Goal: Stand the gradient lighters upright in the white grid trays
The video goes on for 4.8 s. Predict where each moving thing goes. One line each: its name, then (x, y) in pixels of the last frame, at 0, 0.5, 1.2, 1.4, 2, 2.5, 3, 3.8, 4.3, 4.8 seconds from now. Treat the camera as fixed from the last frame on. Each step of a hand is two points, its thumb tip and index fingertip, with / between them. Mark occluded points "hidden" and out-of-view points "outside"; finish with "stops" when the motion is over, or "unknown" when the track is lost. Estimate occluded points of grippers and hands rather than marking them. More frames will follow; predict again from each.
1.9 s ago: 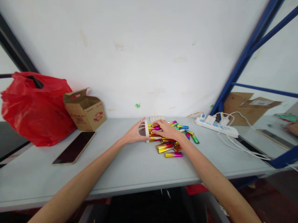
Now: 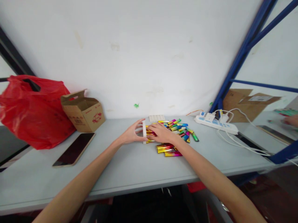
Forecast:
white grid tray: (144, 131) (141, 132) (140, 134) (140, 134) (134, 133) (137, 132) (131, 124) (139, 118) stops
white grid tray: (157, 118) (157, 118) (157, 118) (157, 118) (157, 118) (157, 118) (157, 118) (157, 118) (157, 118) (150, 112)
left hand: (147, 140)/(146, 119) (143, 139)/(144, 120) (142, 140)/(144, 123) (143, 140)/(145, 123) (136, 139)/(138, 123) (139, 138)/(141, 123) (137, 130)/(131, 124) (138, 121)/(138, 119) (151, 121)/(151, 121) (143, 115)/(142, 117)
right hand: (147, 136)/(145, 130) (147, 138)/(146, 130) (145, 141)/(146, 135) (145, 141)/(142, 136) (146, 140)/(142, 136) (146, 141)/(143, 139) (154, 127)/(152, 125) (159, 124)/(160, 125) (163, 121)/(163, 124) (170, 117)/(168, 117)

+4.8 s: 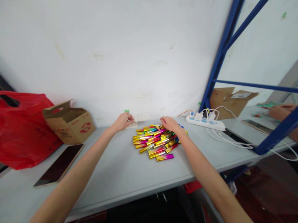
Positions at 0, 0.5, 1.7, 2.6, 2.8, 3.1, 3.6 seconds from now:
white grid tray: (140, 118) (110, 152) (134, 143) (134, 145) stops
magenta-gold gradient lighter: hidden (165, 131) (150, 122) (136, 131) (129, 136) (128, 138) (127, 138)
left hand: (134, 121)/(133, 123) (102, 160)/(97, 163) (131, 154)/(130, 139) (129, 157)/(128, 144) stops
right hand: (161, 120)/(160, 120) (162, 134)/(162, 131) (148, 117)/(149, 118) (133, 127)/(136, 134) (125, 134)/(133, 139) (124, 139)/(130, 140) (125, 141)/(129, 140)

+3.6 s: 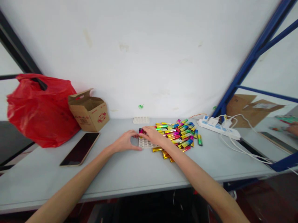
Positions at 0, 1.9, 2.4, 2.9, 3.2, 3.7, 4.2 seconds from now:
silver-gold gradient lighter: hidden hidden (151, 133) (143, 135) (141, 136) stops
left hand: (142, 151)/(141, 139) (141, 150)/(135, 140) (141, 150)/(136, 140) (144, 150)/(139, 140) (144, 149)/(139, 140) (142, 149)/(135, 141) (142, 148)/(136, 141)

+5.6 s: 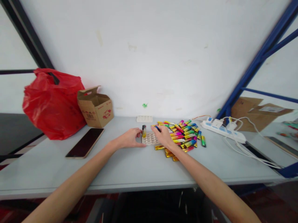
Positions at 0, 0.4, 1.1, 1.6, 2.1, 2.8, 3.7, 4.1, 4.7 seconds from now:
blue-gold gradient lighter: (158, 129) (153, 129) (147, 134) stops
red-gold gradient lighter: hidden hidden hidden hidden (177, 126) (168, 123) (160, 128) (151, 135) (146, 136)
right hand: (151, 126)/(157, 134) (150, 126)/(151, 132) (142, 135)/(145, 136) (160, 124)/(161, 126) (178, 126)/(176, 125) (167, 116)/(164, 121) (159, 120)/(156, 129) (148, 132)/(154, 137) (146, 135)/(150, 136)

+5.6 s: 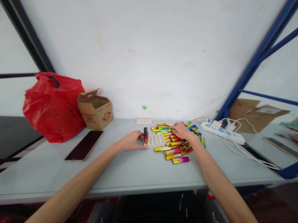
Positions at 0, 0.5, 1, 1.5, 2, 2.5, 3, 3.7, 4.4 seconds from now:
green-gold gradient lighter: hidden (170, 128) (168, 123) (166, 126) (164, 128) (152, 138) (147, 140) (145, 142) (145, 142)
right hand: (173, 130)/(170, 129) (171, 129)/(169, 129) (166, 121)/(168, 124) (160, 123)/(164, 130) (158, 125)/(161, 132) (149, 134)/(154, 141) (144, 141)/(150, 143) (162, 126)/(159, 125) (163, 123)/(163, 124)

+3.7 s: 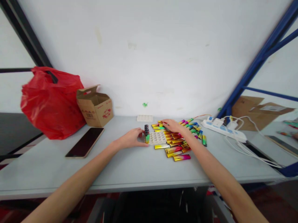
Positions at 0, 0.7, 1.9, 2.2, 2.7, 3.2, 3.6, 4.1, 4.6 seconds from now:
green-gold gradient lighter: (162, 123) (167, 121) (158, 129) (155, 132) (152, 131) stops
silver-gold gradient lighter: hidden hidden hidden hidden hidden hidden (170, 125) (167, 121) (162, 125)

